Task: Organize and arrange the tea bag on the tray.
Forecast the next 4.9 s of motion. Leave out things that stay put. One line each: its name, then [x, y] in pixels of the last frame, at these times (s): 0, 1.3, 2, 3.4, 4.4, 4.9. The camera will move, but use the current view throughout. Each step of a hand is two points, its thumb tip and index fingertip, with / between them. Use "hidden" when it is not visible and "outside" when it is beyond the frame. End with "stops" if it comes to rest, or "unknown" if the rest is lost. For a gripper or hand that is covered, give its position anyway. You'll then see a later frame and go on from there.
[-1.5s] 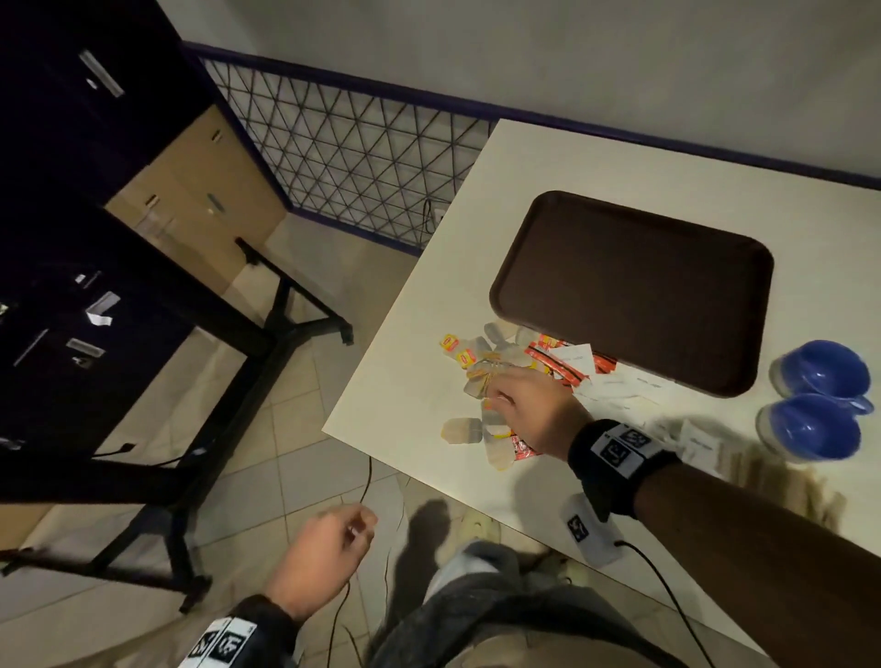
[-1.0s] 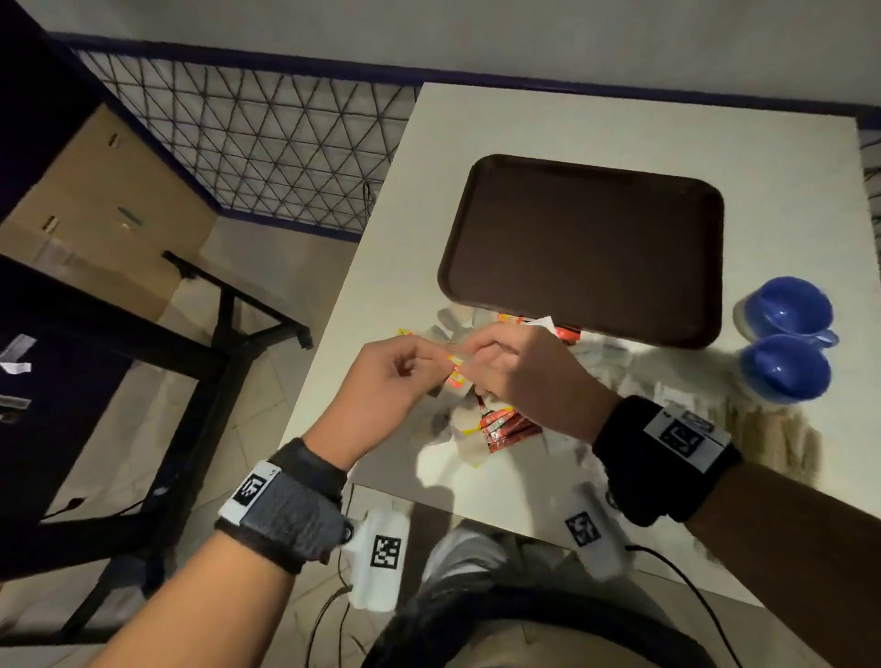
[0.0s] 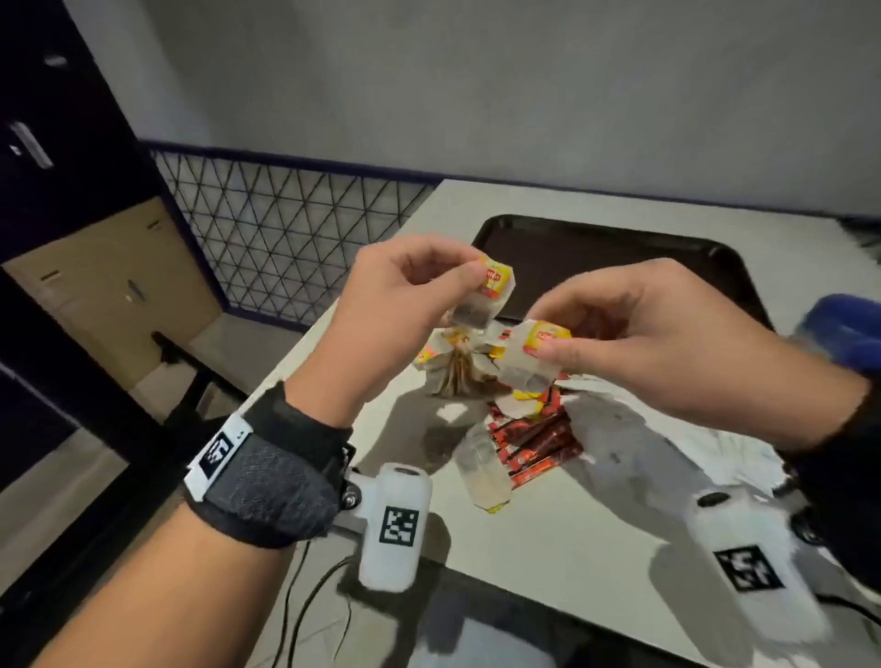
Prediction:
tea bag with yellow tag: [482, 295] [620, 265] [515, 215] [505, 222] [510, 233] [510, 233]
tea bag with yellow tag: [531, 355] [631, 260] [514, 213] [505, 221] [509, 234] [509, 234]
left hand: [479, 273]/[484, 271] [609, 216]/[626, 216] [465, 241]/[465, 246] [442, 232]/[452, 243] [442, 382]/[443, 382] [517, 616]/[502, 536]
right hand: [532, 350]/[521, 332] [627, 231]/[644, 229] [515, 207]/[520, 200] [501, 235]/[509, 195] [494, 559]/[494, 490] [506, 647]/[505, 557]

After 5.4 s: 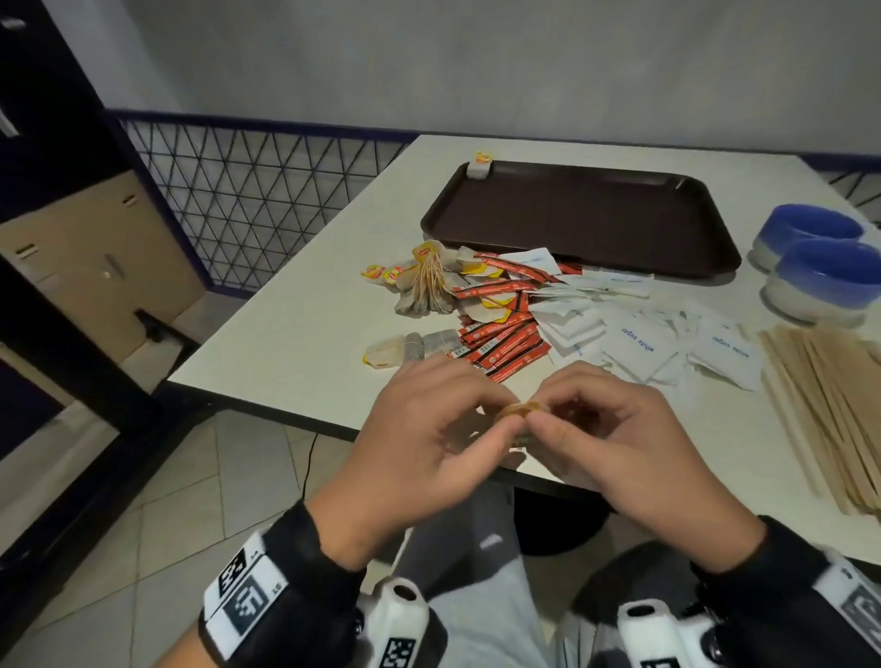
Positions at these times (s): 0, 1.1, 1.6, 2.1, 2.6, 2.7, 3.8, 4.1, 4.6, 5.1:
tea bag with yellow tag: [520, 416] [565, 392] [559, 394] [558, 406] [541, 410] [542, 413] [538, 413] [533, 419] [498, 144] hidden
tea bag with yellow tag: [440, 343] [459, 400] [476, 398] [521, 388] [538, 410] [541, 416] [536, 417] [528, 422] [491, 143] hidden
left hand: [516, 420]/[514, 408] [472, 476]/[454, 435] [465, 381]/[461, 388] [518, 368]/[518, 366] [528, 377]/[536, 377] [523, 374]/[538, 382] [522, 384]/[532, 375] [522, 385]/[537, 378] [394, 322]/[405, 328] unknown
right hand: [529, 421]/[524, 416] [599, 386]/[576, 388] [594, 394]/[568, 390] [575, 408]/[560, 373] [563, 406]/[558, 365] [562, 405]/[556, 374] [572, 388]/[558, 379] [551, 402]/[547, 400] [495, 120]/[501, 123] unknown

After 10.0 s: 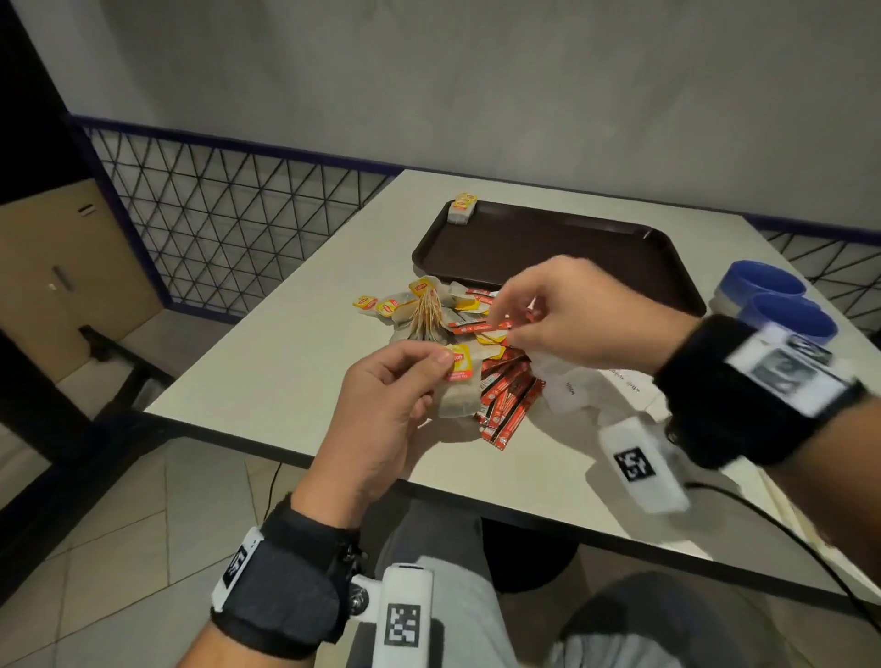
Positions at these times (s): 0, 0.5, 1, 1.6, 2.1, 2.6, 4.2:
tea bag with yellow tag: [458, 381] [459, 376] [445, 354] [459, 379] [465, 386] [460, 230] [456, 204]
tea bag with yellow tag: [491, 343] [496, 343] [500, 343] [459, 379] [461, 384] [454, 226] [455, 205]
left hand: [454, 359]/[460, 361] [449, 355]/[453, 355] [427, 338]/[436, 335] [436, 350]/[451, 341] [447, 356]/[459, 342] [425, 356]/[429, 339] unknown
right hand: [508, 331]/[488, 327] [483, 351]/[474, 351] [497, 327]/[484, 323] [450, 354]/[439, 319] [450, 358]/[456, 352] [456, 210]/[464, 207] unknown

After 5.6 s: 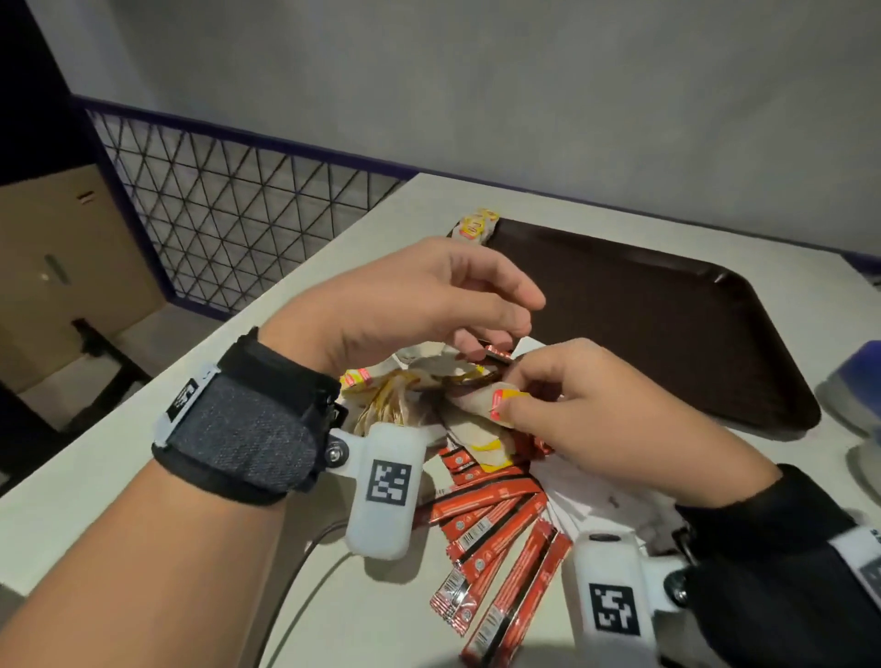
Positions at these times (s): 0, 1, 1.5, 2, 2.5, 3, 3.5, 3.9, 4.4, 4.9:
tea bag with yellow tag: [487, 402] [476, 247] [483, 262] [487, 266] [501, 290] [543, 339] [559, 336] [566, 315] [561, 298] [536, 263]
tea bag with yellow tag: [483, 442] [483, 442] [464, 431] [479, 450] [484, 390] [531, 339] [551, 334] [564, 316] [560, 299] [536, 264]
left hand: [517, 327]/[535, 312] [479, 256]/[479, 246] [491, 265]/[490, 260] [496, 266]/[496, 264] [508, 285]/[509, 288] [526, 304]/[544, 325] [547, 302]/[564, 329] [552, 313]/[572, 310] [546, 301]/[564, 255] [449, 199]/[453, 181]
right hand: [492, 400]/[504, 429] [462, 469]/[471, 423] [472, 442]/[472, 447] [474, 414]/[488, 451] [506, 373]/[496, 370] [548, 322]/[557, 272] [565, 296]/[582, 278] [586, 269]/[596, 256] [581, 291]/[575, 285] [550, 257]/[549, 250]

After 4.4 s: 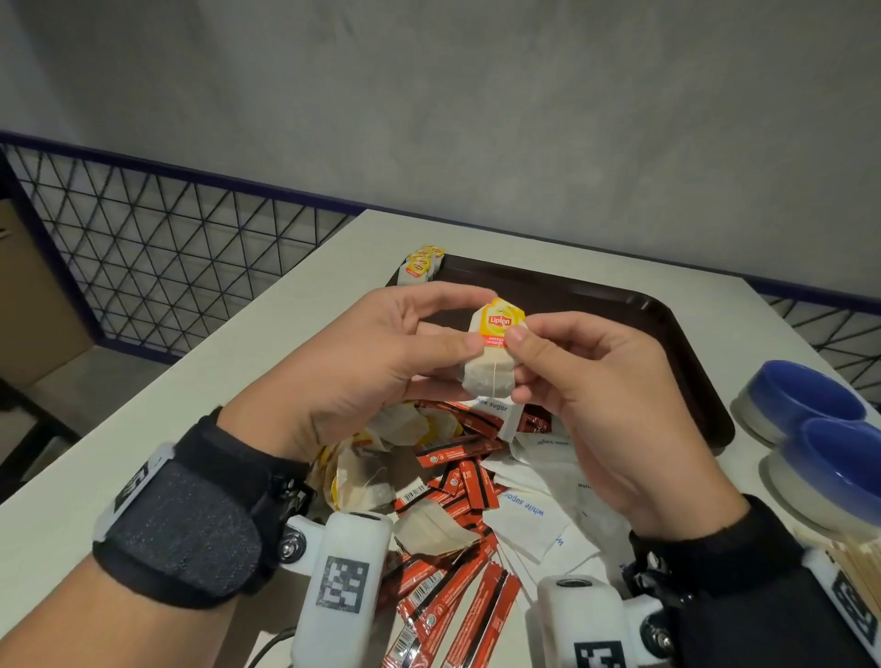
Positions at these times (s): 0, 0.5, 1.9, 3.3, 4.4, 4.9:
tea bag with yellow tag: [493, 348] [465, 312] [393, 279] [404, 305] hidden hidden
tea bag with yellow tag: [493, 348] [470, 314] [394, 281] [402, 308] hidden hidden
tea bag with yellow tag: hidden [410, 424] [410, 424] [394, 425] [433, 289] [442, 290]
tea bag with yellow tag: hidden hidden hidden hidden [453, 286] [471, 278]
left hand: [481, 349]/[497, 302] [386, 253]/[390, 234] [352, 259]/[355, 270] [343, 204]/[356, 211] [438, 286]/[437, 247] [457, 285]/[454, 253]
right hand: [513, 337]/[508, 331] [485, 304]/[484, 297] [407, 280]/[410, 276] [417, 442]/[406, 443] [471, 284]/[462, 244] [497, 256]/[492, 230]

